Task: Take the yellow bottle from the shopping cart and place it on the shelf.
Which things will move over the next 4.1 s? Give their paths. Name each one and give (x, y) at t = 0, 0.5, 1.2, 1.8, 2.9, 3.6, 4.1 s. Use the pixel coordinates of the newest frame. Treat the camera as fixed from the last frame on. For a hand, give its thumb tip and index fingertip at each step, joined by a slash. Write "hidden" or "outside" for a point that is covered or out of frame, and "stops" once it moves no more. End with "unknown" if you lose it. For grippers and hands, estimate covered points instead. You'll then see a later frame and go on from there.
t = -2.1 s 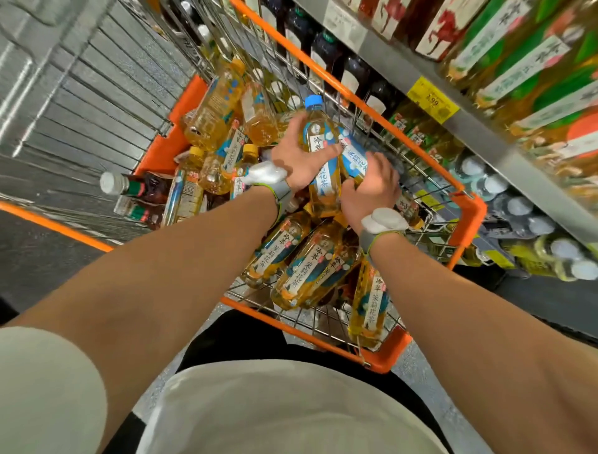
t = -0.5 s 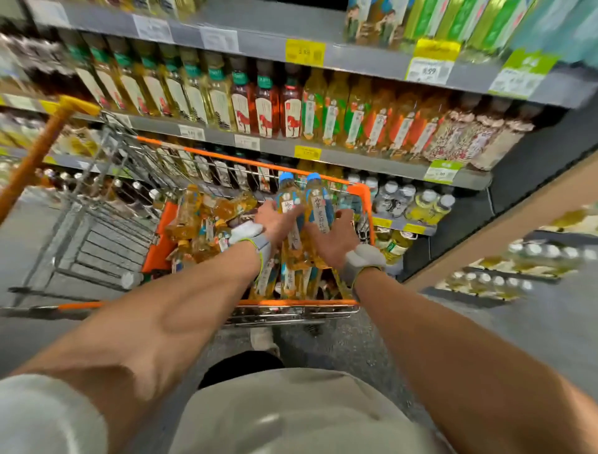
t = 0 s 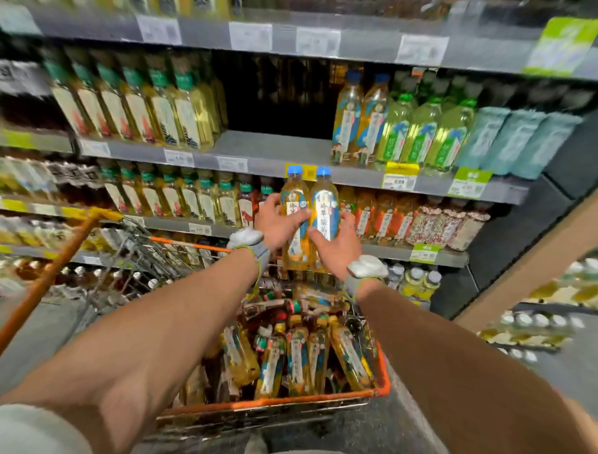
blue-capped yellow tea bottle: (295, 219) (284, 127) (286, 109) (281, 110) (275, 109) (285, 110) (284, 110)
blue-capped yellow tea bottle: (323, 219) (315, 140) (313, 119) (306, 115) (302, 114) (308, 113) (317, 114)
left hand: (310, 212)/(291, 201) (297, 136)/(281, 104) (296, 117)/(280, 87) (292, 113)/(274, 98) (292, 89)/(274, 95) (293, 93)/(284, 93) (292, 94)/(283, 88)
right hand: (309, 227)/(335, 214) (296, 153)/(325, 139) (298, 133)/(326, 101) (295, 111)/(323, 88) (291, 101)/(321, 88) (293, 96)/(323, 90) (305, 97)/(335, 98)

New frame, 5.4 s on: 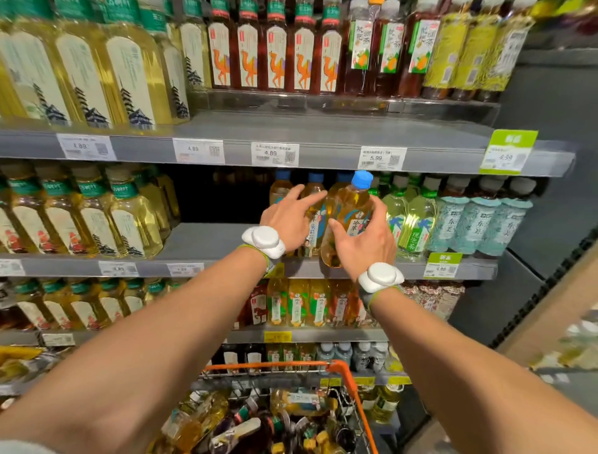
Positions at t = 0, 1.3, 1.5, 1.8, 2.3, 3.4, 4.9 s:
blue-capped yellow tea bottle: (281, 198) (284, 213) stops
blue-capped yellow tea bottle: (347, 219) (342, 215) (342, 214) (341, 214) (341, 205) stops
left hand: (302, 216)/(326, 190) (293, 216)/(273, 195) (294, 219)/(276, 197) (293, 220)/(274, 197) (285, 230)/(270, 222) (189, 442)/(193, 447) outside
right hand: (332, 217)/(370, 195) (326, 213)/(356, 194) (329, 212)/(357, 193) (331, 213)/(358, 193) (333, 229)/(343, 232) (210, 442)/(218, 442) outside

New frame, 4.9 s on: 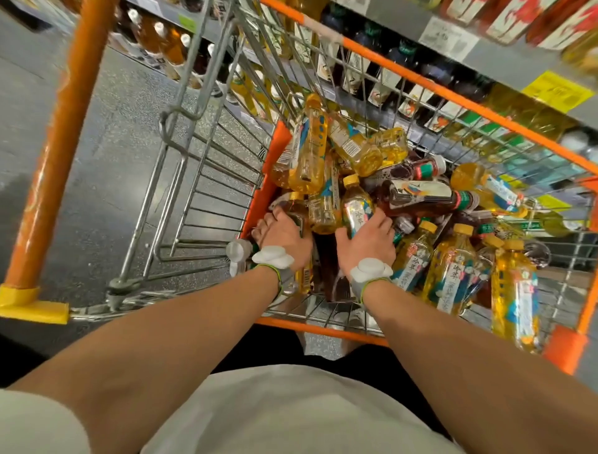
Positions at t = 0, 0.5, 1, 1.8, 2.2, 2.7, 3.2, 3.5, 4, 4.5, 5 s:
yellow-capped yellow tea bottle: (297, 239) (300, 241) (436, 244) outside hidden hidden hidden hidden hidden hidden hidden
yellow-capped yellow tea bottle: (358, 215) (367, 231) (508, 266) outside hidden hidden hidden hidden hidden hidden hidden
left hand: (308, 232)/(275, 207) (321, 232)/(284, 204) (505, 228)/(453, 218) outside unknown
right hand: (342, 228)/(376, 214) (350, 236)/(379, 224) (477, 243)/(515, 232) outside unknown

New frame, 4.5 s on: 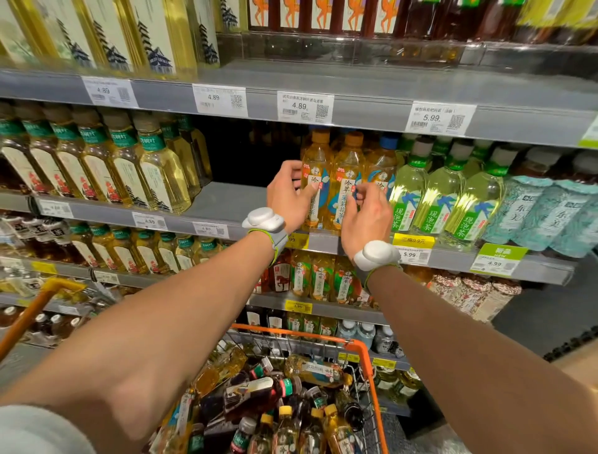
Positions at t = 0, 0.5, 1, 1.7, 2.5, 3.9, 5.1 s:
yellow-capped yellow tea bottle: (315, 180) (338, 206) stops
yellow-capped yellow tea bottle: (285, 437) (285, 437) (285, 437) outside outside (323, 356) (324, 193)
yellow-capped yellow tea bottle: (339, 433) (339, 433) (339, 433) outside outside (377, 375) (398, 214)
left hand: (316, 183)/(304, 166) (299, 209)/(296, 200) (294, 285)/(295, 281) (294, 421)/(274, 416) outside/(275, 423) (371, 324)/(321, 304) (372, 177)/(346, 142)
right hand: (353, 196)/(359, 188) (351, 222)/(351, 225) (327, 294)/(330, 299) (326, 424)/(339, 409) outside/(347, 409) (349, 341)/(372, 306) (383, 181)/(420, 165)

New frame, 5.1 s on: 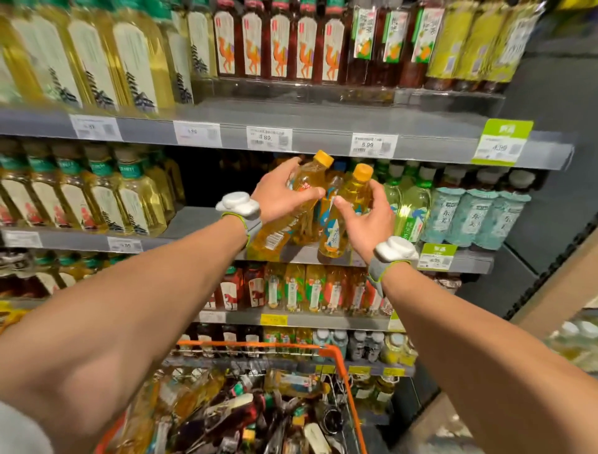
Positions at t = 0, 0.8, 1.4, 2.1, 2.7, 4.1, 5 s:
yellow-capped yellow tea bottle: (304, 220) (304, 220) (304, 220) hidden hidden (283, 201) (282, 200)
yellow-capped yellow tea bottle: (290, 206) (294, 205) (294, 205) (304, 204) (298, 209) (311, 203) (307, 202)
yellow-capped yellow tea bottle: (344, 213) (346, 198) (338, 205) (338, 188) stops
left hand: (327, 190)/(306, 165) (329, 188)/(314, 182) (330, 189)/(309, 185) (337, 183)/(314, 179) (309, 166)/(312, 178) (283, 199)/(293, 170) (280, 203)/(293, 170)
right hand: (335, 193)/(364, 181) (336, 191)/(355, 172) (326, 196)/(347, 176) (341, 198)/(335, 192) (301, 214)/(307, 189) (297, 207)/(322, 176) (314, 202)/(322, 186)

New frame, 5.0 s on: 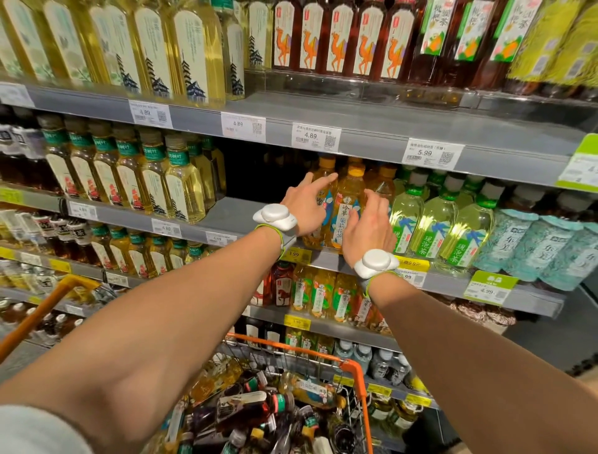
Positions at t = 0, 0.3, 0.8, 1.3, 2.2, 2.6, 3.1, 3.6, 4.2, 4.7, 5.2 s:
yellow-capped yellow tea bottle: hidden hidden hidden (161, 387) (161, 387) (161, 387) (162, 382) (165, 415) (212, 378) (221, 233) (233, 185)
yellow-capped yellow tea bottle: hidden hidden hidden (170, 427) (170, 427) (170, 427) (174, 425) (184, 421) (243, 390) (251, 241) (260, 190)
left hand: (317, 207)/(336, 173) (311, 215)/(325, 179) (303, 291)/(311, 265) (256, 389)/(262, 367) (148, 433)/(156, 427) (144, 390)/(139, 398) (164, 384)/(147, 388) (171, 402)/(143, 414) (218, 381)/(210, 379) (229, 251)/(217, 236) (243, 202)/(228, 175)
right hand: (354, 210)/(365, 193) (354, 220)/(356, 207) (340, 281)/(339, 280) (293, 382)/(294, 384) (178, 436)/(185, 435) (162, 428)/(188, 413) (156, 434)/(189, 417) (172, 430)/(194, 418) (224, 399)/(250, 383) (238, 258)/(274, 241) (247, 204)/(275, 190)

